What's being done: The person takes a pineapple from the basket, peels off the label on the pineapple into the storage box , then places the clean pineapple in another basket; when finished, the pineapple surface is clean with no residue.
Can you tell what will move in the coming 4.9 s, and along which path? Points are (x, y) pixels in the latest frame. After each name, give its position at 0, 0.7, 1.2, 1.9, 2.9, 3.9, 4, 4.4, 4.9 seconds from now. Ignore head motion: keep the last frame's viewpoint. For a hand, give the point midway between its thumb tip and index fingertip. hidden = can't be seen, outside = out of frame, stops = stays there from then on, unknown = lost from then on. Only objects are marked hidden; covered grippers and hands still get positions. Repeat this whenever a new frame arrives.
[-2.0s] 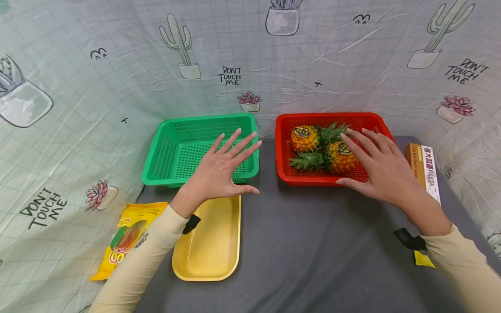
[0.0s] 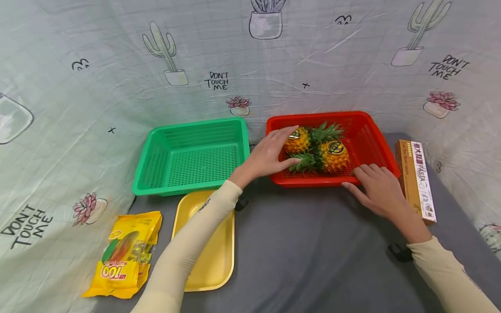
small pineapple: (306, 138) (306, 138) (306, 137) (306, 137) (307, 137) (307, 135) (307, 134) (307, 132) (307, 128)
left hand: (298, 144) (299, 131) (301, 134) (301, 137) (301, 139) (301, 136) (301, 136) (300, 134) (300, 128)

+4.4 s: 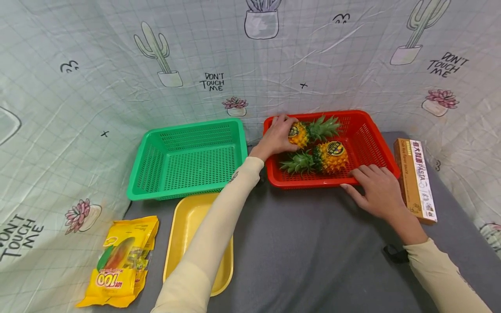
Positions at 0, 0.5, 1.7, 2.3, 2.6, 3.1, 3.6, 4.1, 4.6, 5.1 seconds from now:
small pineapple: (305, 133) (305, 128) (313, 134) (309, 163) (310, 172) (312, 194) (312, 210) (310, 220) (310, 222) (319, 222)
round black and gold label: (294, 131) (292, 126) (295, 131) (290, 159) (288, 169) (291, 188) (292, 203) (292, 214) (294, 216) (303, 214)
left hand: (298, 134) (298, 128) (305, 136) (300, 164) (299, 174) (301, 193) (303, 210) (299, 220) (300, 223) (309, 223)

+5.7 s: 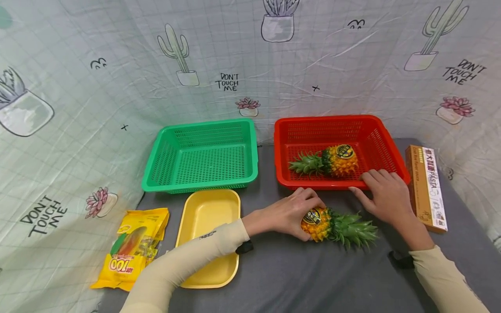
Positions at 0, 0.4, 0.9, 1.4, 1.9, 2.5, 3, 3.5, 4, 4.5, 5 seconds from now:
left hand: (317, 225) (318, 226) (318, 225) (318, 224) (317, 224) (317, 224) (318, 225) (319, 224) (319, 224) (308, 210) (308, 212)
right hand: (357, 186) (356, 186) (355, 187) (346, 191) (336, 210) (331, 218) (330, 222) stops

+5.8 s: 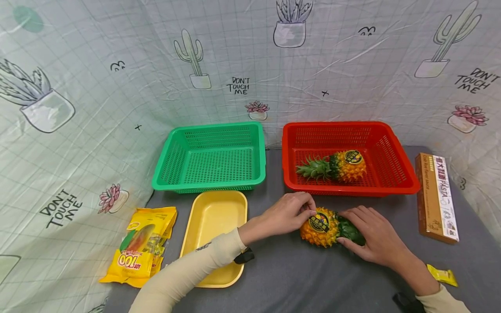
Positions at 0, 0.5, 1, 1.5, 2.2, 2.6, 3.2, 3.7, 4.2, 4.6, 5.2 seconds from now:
round black and gold label: (319, 223) (314, 218) (284, 208) (250, 205) (233, 211) (232, 214) stops
left hand: (314, 213) (307, 212) (277, 204) (243, 201) (223, 208) (225, 210) (225, 213) (221, 213) (241, 208) (272, 208) (304, 207)

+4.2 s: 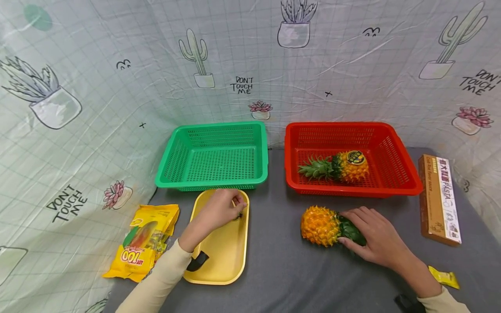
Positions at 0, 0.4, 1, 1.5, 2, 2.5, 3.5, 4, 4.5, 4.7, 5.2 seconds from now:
left hand: (243, 207) (274, 207) (305, 207) (324, 214) (334, 224) (334, 230) stops
right hand: (338, 228) (338, 228) (338, 228) (338, 228) (338, 229) (338, 229) (339, 229) (345, 222) (355, 196) stops

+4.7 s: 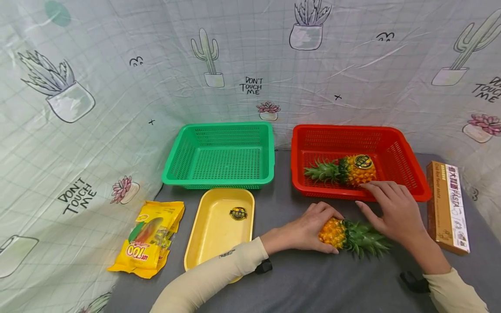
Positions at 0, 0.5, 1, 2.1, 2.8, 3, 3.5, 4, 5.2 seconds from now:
small pineapple: (342, 234) (342, 234) (342, 235) (328, 230) (304, 193) (294, 181) (263, 152) (242, 141) (236, 143)
left hand: (340, 237) (340, 237) (340, 239) (326, 232) (302, 196) (291, 183) (259, 154) (240, 143) (232, 141)

